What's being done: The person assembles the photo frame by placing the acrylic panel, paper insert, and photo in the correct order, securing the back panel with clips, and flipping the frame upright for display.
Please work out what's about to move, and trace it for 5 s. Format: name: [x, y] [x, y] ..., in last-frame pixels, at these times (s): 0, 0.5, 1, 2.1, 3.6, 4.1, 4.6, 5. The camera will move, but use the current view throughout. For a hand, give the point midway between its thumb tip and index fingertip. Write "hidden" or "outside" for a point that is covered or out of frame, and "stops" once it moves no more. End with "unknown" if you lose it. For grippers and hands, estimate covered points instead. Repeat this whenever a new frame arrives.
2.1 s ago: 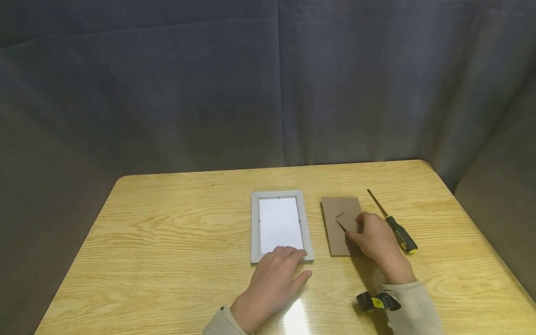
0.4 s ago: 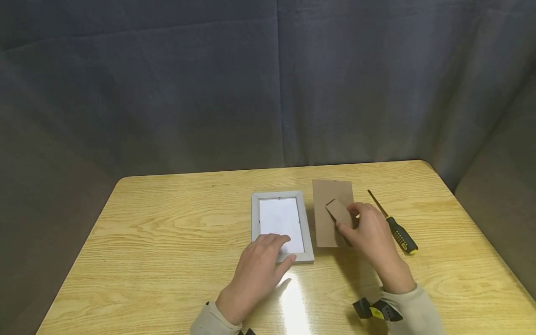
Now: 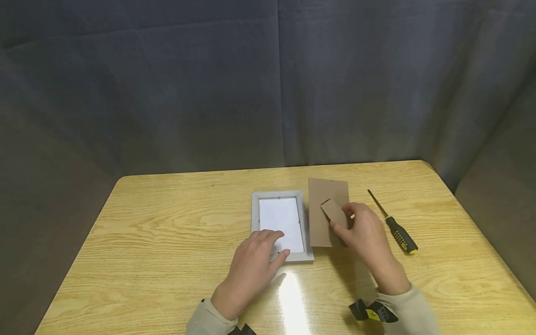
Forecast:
brown cardboard back panel with stand: [330, 212] [319, 216] [308, 217] [283, 220] [278, 220] stops
left hand: [287, 239] [279, 234] [275, 231] [264, 225] stops
right hand: [336, 214] [326, 217] [316, 217] [292, 218] [284, 220] stops

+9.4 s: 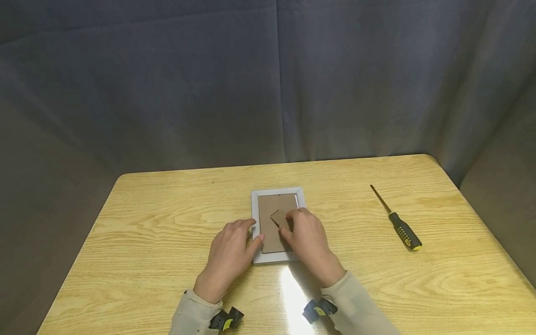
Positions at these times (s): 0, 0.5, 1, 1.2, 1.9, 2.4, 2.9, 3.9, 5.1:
left hand: [262, 225] [265, 234] [266, 236] [266, 239] [264, 240] [265, 240] [269, 243] [274, 239] [277, 242]

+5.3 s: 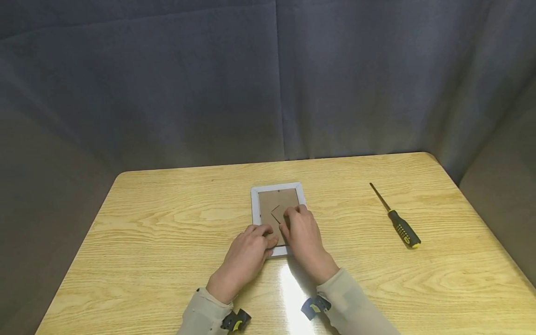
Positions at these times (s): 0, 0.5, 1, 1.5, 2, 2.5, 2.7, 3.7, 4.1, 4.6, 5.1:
right hand: [283, 218] [283, 219] [284, 219] [284, 219] [284, 220] [283, 225] [282, 227] [284, 218] [294, 209] [323, 207] [359, 205]

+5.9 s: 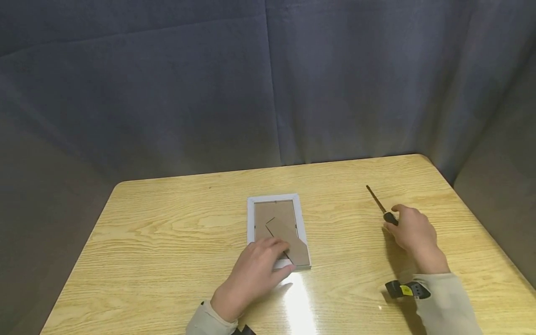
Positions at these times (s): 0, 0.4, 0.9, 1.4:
black and yellow screwdriver: [391, 219] [391, 218] [386, 211] [372, 206]
right hand: [383, 215] [385, 218] [378, 209] [367, 202]

